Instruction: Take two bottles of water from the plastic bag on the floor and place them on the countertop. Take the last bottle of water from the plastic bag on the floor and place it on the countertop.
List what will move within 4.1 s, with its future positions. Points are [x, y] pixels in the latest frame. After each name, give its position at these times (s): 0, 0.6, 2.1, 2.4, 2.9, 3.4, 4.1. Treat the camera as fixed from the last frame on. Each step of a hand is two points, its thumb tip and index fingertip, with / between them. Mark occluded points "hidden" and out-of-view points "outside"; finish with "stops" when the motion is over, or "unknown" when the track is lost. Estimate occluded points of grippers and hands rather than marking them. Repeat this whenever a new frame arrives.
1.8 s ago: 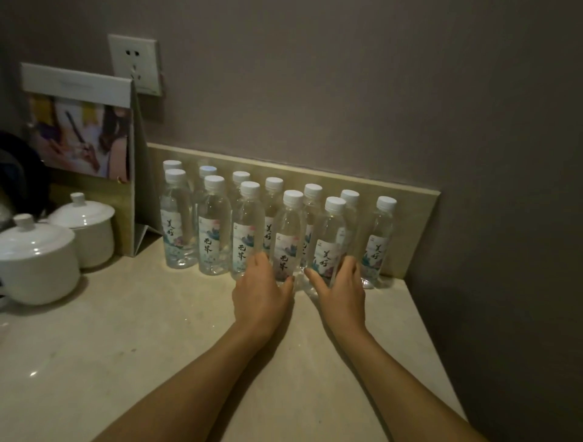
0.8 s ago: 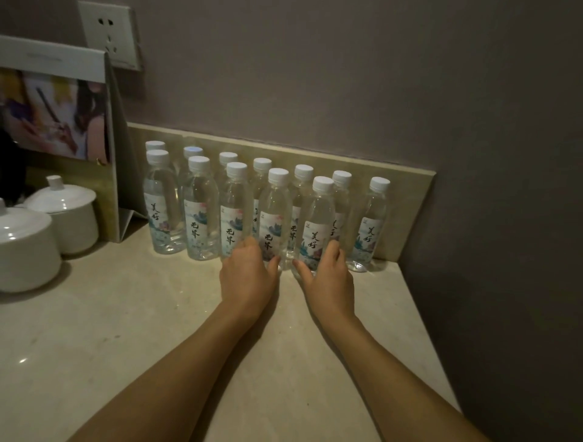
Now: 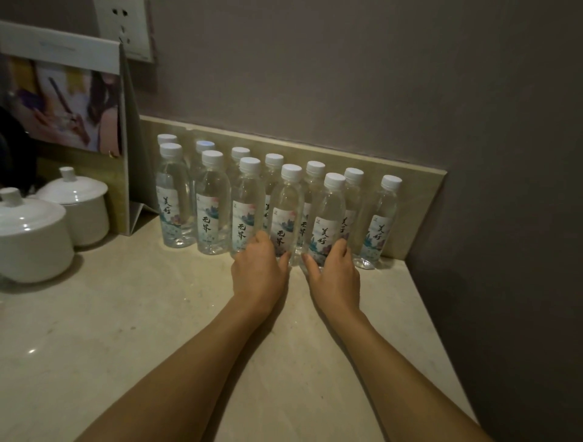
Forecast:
left hand: [290, 247]/[270, 241] [289, 247]/[272, 240] [280, 250]/[270, 250] [285, 252]/[274, 253] [400, 263]/[380, 267] outside outside
right hand: [307, 252]/[333, 242] [306, 252]/[333, 242] [309, 262]/[332, 251] [311, 270]/[330, 259] [424, 275]/[435, 264] outside outside

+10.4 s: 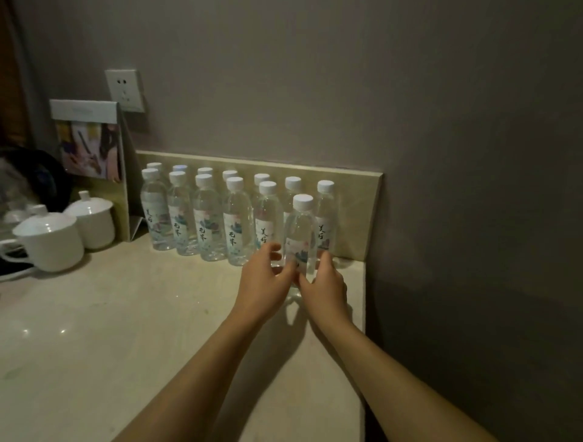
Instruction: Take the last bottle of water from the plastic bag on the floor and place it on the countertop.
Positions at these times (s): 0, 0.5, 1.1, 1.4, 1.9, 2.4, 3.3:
clear water bottle with white cap: [300, 245] [297, 236] stops

